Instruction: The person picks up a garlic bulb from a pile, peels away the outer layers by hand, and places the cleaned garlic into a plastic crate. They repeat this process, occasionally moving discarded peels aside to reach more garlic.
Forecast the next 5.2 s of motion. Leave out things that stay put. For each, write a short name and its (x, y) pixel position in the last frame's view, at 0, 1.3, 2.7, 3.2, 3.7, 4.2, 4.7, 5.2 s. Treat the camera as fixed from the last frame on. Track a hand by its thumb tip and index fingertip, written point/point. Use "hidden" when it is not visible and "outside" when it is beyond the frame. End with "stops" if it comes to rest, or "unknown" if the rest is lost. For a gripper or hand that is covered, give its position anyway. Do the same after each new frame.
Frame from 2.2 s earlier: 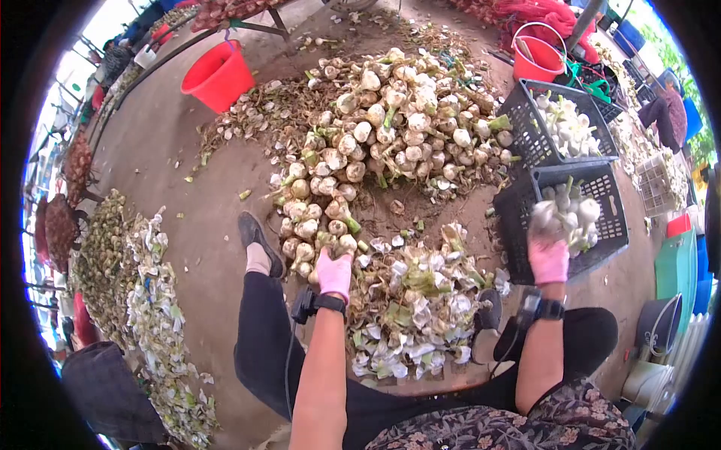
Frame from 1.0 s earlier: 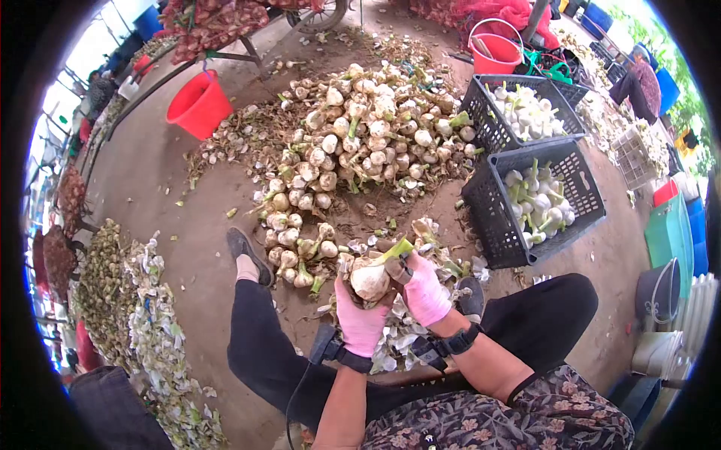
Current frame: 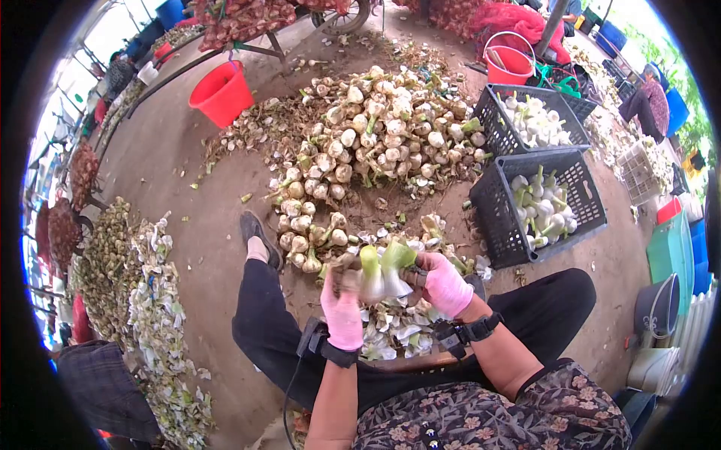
garlic bulb with green stem: (370, 281) (356, 288) (479, 211) hidden hidden hidden hidden hidden
garlic bulb with green stem: (338, 220) (338, 220) (338, 220) (336, 218) (372, 225) (388, 264) (377, 271) (394, 279)
small knife: (413, 271) (391, 278) (447, 215) (405, 264) (401, 242) (415, 253) (418, 269) (421, 264)
left hand: (352, 274)/(339, 255) (333, 274)/(354, 259) (357, 255)/(352, 246) (345, 228)/(335, 214) (382, 229)/(365, 213) (400, 278)/(378, 250) (355, 263)/(380, 258) (396, 289)/(385, 264)
right hand: (401, 273)/(392, 268) (402, 285)/(380, 274) (495, 211)/(480, 201) (409, 259)/(398, 254) (397, 236)/(389, 241) (397, 248)/(392, 252) (404, 271)/(398, 261) (418, 260)/(411, 246)

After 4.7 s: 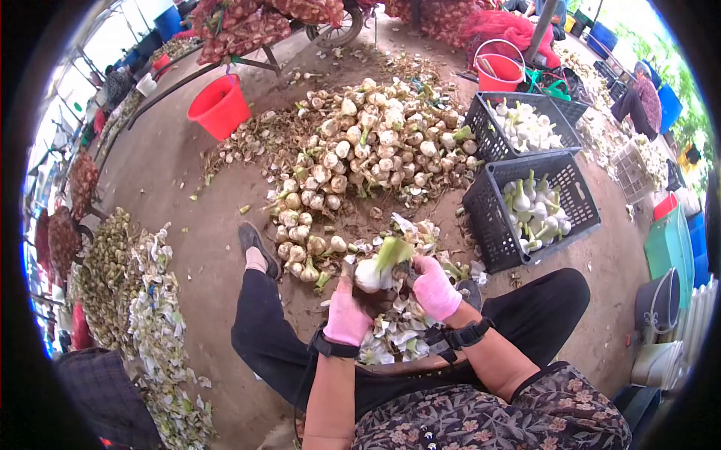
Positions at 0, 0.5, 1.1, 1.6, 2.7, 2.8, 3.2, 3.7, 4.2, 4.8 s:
garlic bulb with green stem: (371, 274) (387, 282) (393, 292) (385, 299) (420, 250) (484, 208) hidden hidden hidden hidden
garlic bulb with long stem: (337, 244) (337, 244) (337, 244) (337, 244) (337, 244) (337, 244) (337, 241) (374, 239) (383, 270) (373, 272)
small knife: (410, 272) (413, 267) (418, 280) (404, 287) (438, 220) (440, 215) (414, 255) (401, 242) (406, 261) (402, 281)
left hand: (349, 267)/(374, 263) (389, 292)/(378, 268) (397, 301)/(386, 277) (373, 295)/(382, 281) (392, 260)/(379, 251) (362, 256)/(355, 247) (345, 251)/(336, 233) (380, 246)/(370, 231) (394, 286)/(374, 260) (353, 272)/(360, 263)
right hand: (396, 274)/(391, 266) (410, 264)/(403, 251) (418, 282)/(396, 256) (416, 284)/(401, 273) (419, 256)/(417, 244) (481, 225)/(467, 217) (414, 257)/(404, 252) (393, 235)/(390, 243) (394, 258)/(387, 256) (396, 282)/(396, 270)

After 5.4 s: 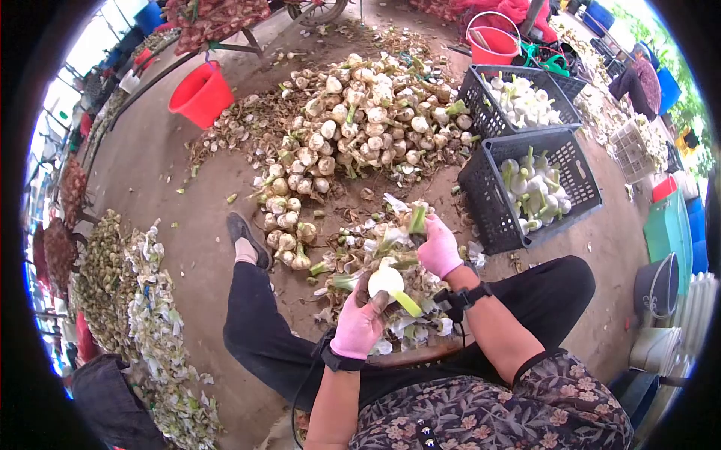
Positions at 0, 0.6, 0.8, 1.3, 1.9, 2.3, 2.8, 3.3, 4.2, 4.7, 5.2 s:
garlic bulb with long stem: (386, 283) (375, 281) (381, 287) (370, 278) (493, 161) hidden hidden hidden hidden hidden hidden
garlic bulb with green stem: (305, 232) (305, 232) (305, 232) (305, 232) (305, 232) (346, 231) (384, 272) (377, 287) (374, 283) (377, 290) (368, 299)
small knife: (415, 238) (398, 274) (396, 269) (395, 256) (392, 243) (391, 236) (396, 256) (403, 272) (403, 267) (406, 277) (387, 292)
left hand: (387, 294)/(381, 269) (368, 284)/(369, 267) (365, 285)/(379, 272) (363, 285)/(372, 266) (308, 235)/(290, 220) (331, 228)/(326, 220) (394, 285)/(376, 254) (388, 304)/(366, 271) (382, 296)/(370, 277) (384, 307)/(369, 284) (360, 299)/(360, 281)
right hand: (421, 239)/(416, 225) (401, 272)/(395, 259) (401, 266)/(394, 252) (419, 265)/(404, 238) (512, 180)/(503, 169) (390, 235)/(388, 217) (380, 258)/(386, 254) (388, 282)/(383, 272) (406, 268)/(394, 254) (411, 276)/(388, 253) (388, 288)/(380, 278)

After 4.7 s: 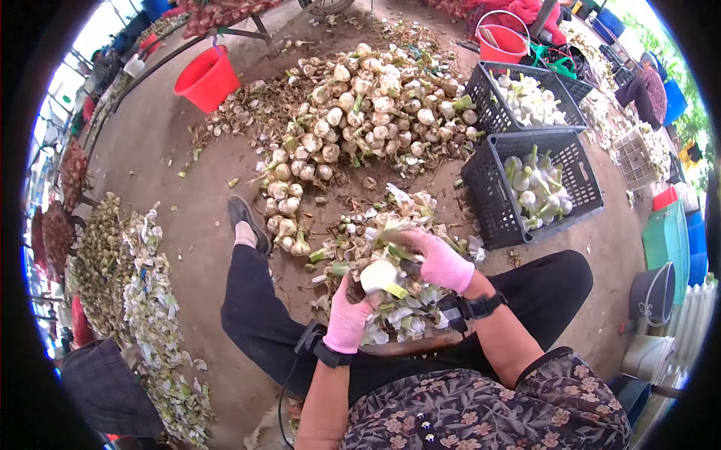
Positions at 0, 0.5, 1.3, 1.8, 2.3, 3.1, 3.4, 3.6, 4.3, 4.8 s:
garlic bulb with green stem: (379, 277) (368, 285) (382, 278) (397, 239) hidden hidden hidden hidden hidden hidden
garlic bulb with green stem: (300, 247) (300, 247) (300, 247) (300, 247) (300, 248) (384, 253) (384, 263) (380, 264) (357, 272) (325, 257)
small knife: (408, 264) (389, 278) (387, 267) hidden hidden (402, 246) (408, 251) (408, 255) (404, 260) (412, 268)
left hand: (385, 293)/(371, 270) (361, 285)/(360, 267) (392, 288)/(359, 255) (378, 246)/(352, 236) (314, 249)/(290, 253) (396, 267)/(377, 245) (395, 277)/(380, 255) (387, 277)/(377, 256) (356, 265)/(334, 250) (300, 250)/(303, 242)
right hand: (413, 264)/(391, 239) (389, 275)/(382, 264) (388, 273)/(376, 257) (391, 256)/(394, 228) (423, 207)/(425, 201) (386, 246)/(386, 228) (391, 254)/(382, 239) (400, 257)/(390, 240) (389, 264)/(382, 257) (399, 278)/(392, 260)

